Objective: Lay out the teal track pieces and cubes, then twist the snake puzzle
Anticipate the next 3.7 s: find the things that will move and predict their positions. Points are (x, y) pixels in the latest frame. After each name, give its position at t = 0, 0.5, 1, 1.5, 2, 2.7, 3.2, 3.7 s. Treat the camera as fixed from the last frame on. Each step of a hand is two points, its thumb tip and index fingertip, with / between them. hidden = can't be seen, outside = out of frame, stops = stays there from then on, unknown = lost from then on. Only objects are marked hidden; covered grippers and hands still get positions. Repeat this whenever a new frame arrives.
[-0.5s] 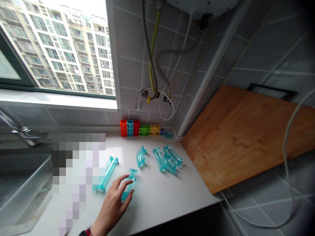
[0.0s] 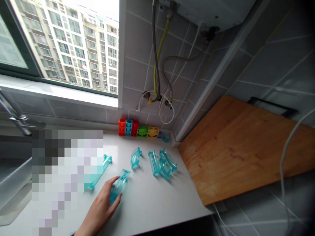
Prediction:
teal straight track piece: (98, 172) (98, 172) (98, 172) (106, 175) (111, 190) (104, 178) (108, 172) (102, 175)
teal straight track piece: (99, 173) (99, 173) (99, 173) (108, 176) (114, 190) (158, 199) (155, 196) (155, 196)
teal long curved track piece: (119, 186) (126, 188) (125, 191) stops
teal long curved track piece: (120, 187) (127, 189) (126, 192) stops
left hand: (120, 192)/(119, 178) (129, 193)/(127, 178) (109, 181)/(107, 174) (109, 177)/(107, 168) (110, 190)/(108, 177) (108, 181)/(105, 173) (116, 171)/(112, 166) (141, 156)/(135, 149)

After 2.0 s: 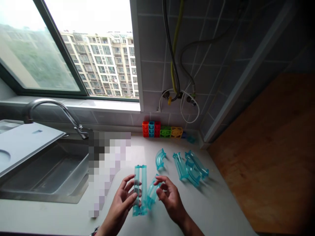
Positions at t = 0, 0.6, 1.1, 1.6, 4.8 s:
teal straight track piece: (140, 189) (134, 176) (139, 169) (137, 171) (137, 171)
teal straight track piece: (142, 190) (187, 206) (183, 200) stops
teal short curved track piece: (159, 159) (159, 159) (159, 159) (161, 155) (146, 154)
teal short curved track piece: (160, 161) (160, 161) (160, 161) (161, 157) (156, 165)
left hand: (137, 191)/(135, 177) (137, 180)/(134, 171) (143, 171)/(139, 166) (165, 157)/(159, 150) (153, 153)/(149, 148)
right hand: (157, 190)/(155, 181) (182, 201)/(183, 187) (195, 197)/(193, 205) (194, 195)/(195, 205) unknown

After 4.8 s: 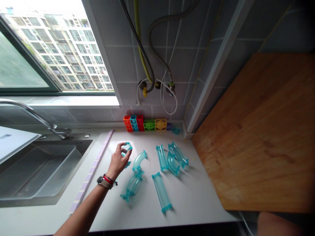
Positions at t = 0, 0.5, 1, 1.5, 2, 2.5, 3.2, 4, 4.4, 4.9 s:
teal short curved track piece: (126, 151) (138, 145) (138, 145) stops
teal long curved track piece: (132, 185) (132, 185) (132, 185) (132, 185) (128, 185) (142, 200) (125, 193) (127, 189) stops
teal long curved track piece: (134, 186) (134, 186) (134, 186) (134, 186) (130, 186) (146, 201) (173, 185) (180, 189) (183, 190) hidden
left hand: (131, 150)/(127, 145) (142, 141)/(141, 138) (141, 148)/(140, 141) (133, 191)/(130, 176) (126, 192)/(125, 178) (141, 223)/(139, 195) (128, 201)/(125, 197) (131, 193)/(131, 185) (126, 195)/(127, 187) (151, 200)/(162, 193)

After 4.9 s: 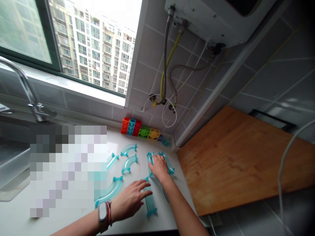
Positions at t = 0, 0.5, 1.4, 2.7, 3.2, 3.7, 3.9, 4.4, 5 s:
teal straight track piece: (150, 199) (137, 198) (141, 186) stops
teal straight track piece: (151, 161) (150, 156) (142, 189) (109, 151) (112, 150) stops
teal straight track piece: (152, 163) (151, 158) (159, 195) (155, 196) stops
teal short curved track piece: (162, 170) (162, 170) (162, 170) (162, 170) (162, 170) (163, 166) (160, 167) (128, 184) (142, 164)
left hand: (141, 202)/(153, 195) (127, 211)/(135, 209) (141, 195)/(137, 181) (113, 154)/(108, 147) (155, 188)/(160, 189) (161, 167)/(162, 168) (161, 170)/(159, 169) (133, 191)/(125, 196) (140, 169)/(141, 168)
right hand: (151, 162)/(151, 157) (150, 159)/(152, 152) (158, 201)/(157, 194) unknown

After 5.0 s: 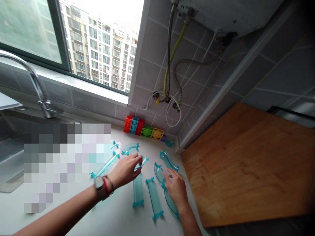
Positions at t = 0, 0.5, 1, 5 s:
teal short curved track piece: (142, 163) (154, 156) (151, 156) (151, 156)
teal wavy track piece: (169, 162) (169, 162) (166, 174) (85, 182)
teal wavy track piece: (169, 163) (169, 163) (169, 176) (178, 171)
left hand: (140, 168)/(141, 167) (158, 159)/(157, 155) (169, 177)/(168, 171) (139, 127)/(140, 120)
right hand: (165, 173)/(166, 168) (171, 166)/(172, 160) (173, 180)/(172, 172) unknown

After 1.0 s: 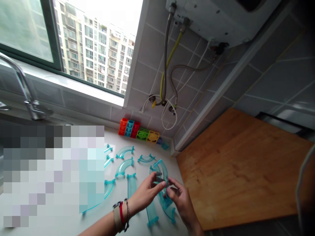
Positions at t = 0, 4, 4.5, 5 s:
teal wavy track piece: (161, 178) (75, 191) stops
teal wavy track piece: (164, 180) (174, 174) (174, 174) hidden
red cube: (136, 126) (136, 126) (133, 117) (133, 117)
left hand: (165, 182)/(163, 175) (135, 130)/(135, 123) (136, 123)/(132, 115) (135, 123)/(131, 114)

